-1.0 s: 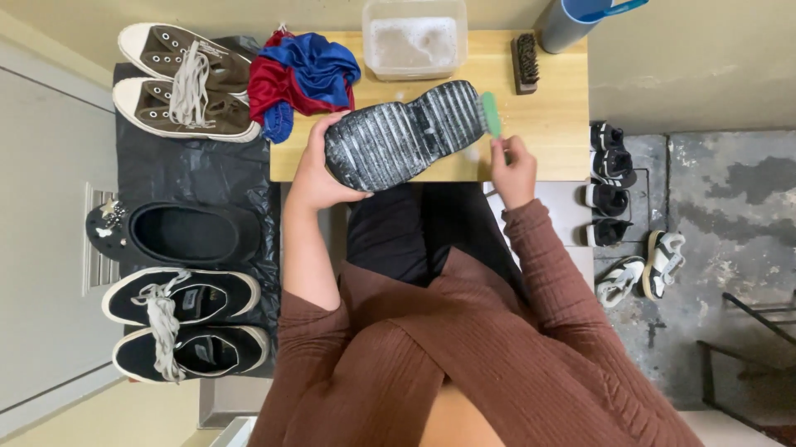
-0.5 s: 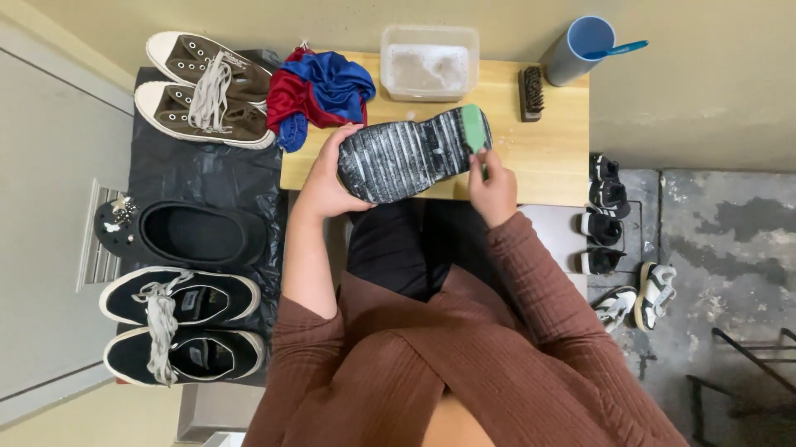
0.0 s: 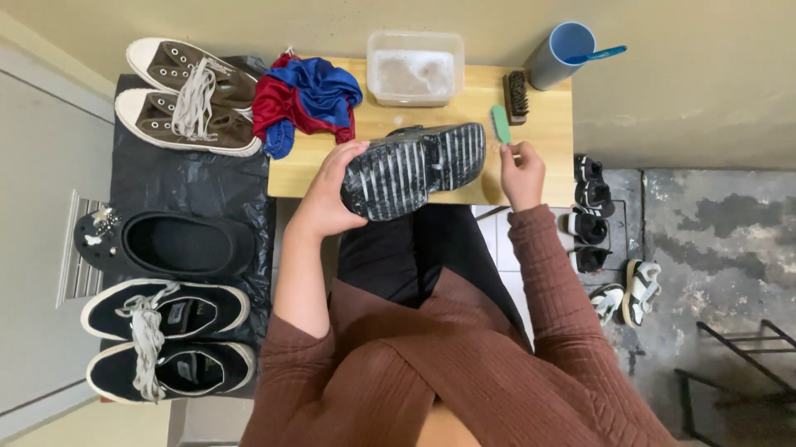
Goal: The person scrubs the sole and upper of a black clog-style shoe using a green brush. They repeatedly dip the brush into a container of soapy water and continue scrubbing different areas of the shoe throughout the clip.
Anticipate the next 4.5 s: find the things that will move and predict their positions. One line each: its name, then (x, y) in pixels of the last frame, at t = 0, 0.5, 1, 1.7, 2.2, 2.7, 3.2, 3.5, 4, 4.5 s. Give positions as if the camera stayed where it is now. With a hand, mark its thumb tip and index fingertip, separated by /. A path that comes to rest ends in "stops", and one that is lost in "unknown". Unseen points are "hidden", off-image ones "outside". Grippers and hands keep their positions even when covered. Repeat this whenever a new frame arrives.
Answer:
soapy black platform clog: (413, 170) (420, 157) (412, 150) stops
green scrub brush: (502, 130) (453, 73) (449, 71) (492, 70) (480, 135) (474, 150) (467, 145) (490, 145) (428, 166) (437, 157)
left hand: (364, 219)/(365, 151) (353, 192)/(376, 168) (343, 181)/(364, 162) (347, 179)/(362, 162) (379, 159)/(362, 142) (386, 165)/(365, 151) stops
right hand: (503, 148)/(505, 152) (462, 82)/(469, 91) (458, 79)/(461, 87) (501, 89)/(504, 90) (484, 154)/(488, 154) (476, 170)/(481, 179) (469, 166)/(472, 172) (491, 165)/(495, 173) (436, 193)/(440, 194) (440, 183)/(444, 185)

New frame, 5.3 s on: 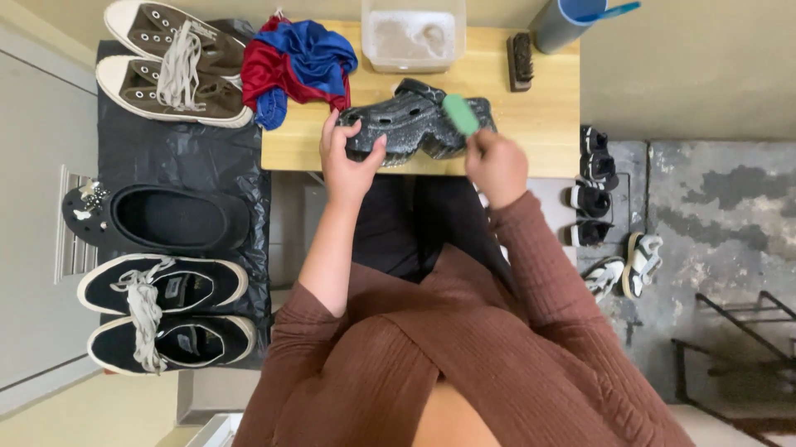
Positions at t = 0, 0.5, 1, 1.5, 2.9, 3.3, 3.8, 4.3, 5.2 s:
green scrub brush: (464, 122) (485, 109) (492, 127) (469, 147) (448, 121) (380, 129) (376, 106) (357, 150) (439, 142)
left hand: (384, 139)/(360, 128) (383, 138)/(360, 129) (382, 139)/(358, 129) (383, 139)/(359, 128) (385, 140)/(343, 111) (385, 158)/(313, 110) (378, 162)/(303, 116) (377, 155)/(299, 116) (390, 154)/(355, 111)
right hand: (470, 142)/(475, 151) (486, 130)/(490, 138) (497, 149)/(502, 158) (474, 171)/(477, 181) (452, 145)/(459, 153) (391, 157)/(397, 158) (387, 132)/(394, 136) (375, 175)/(381, 159) (445, 166)/(452, 173)

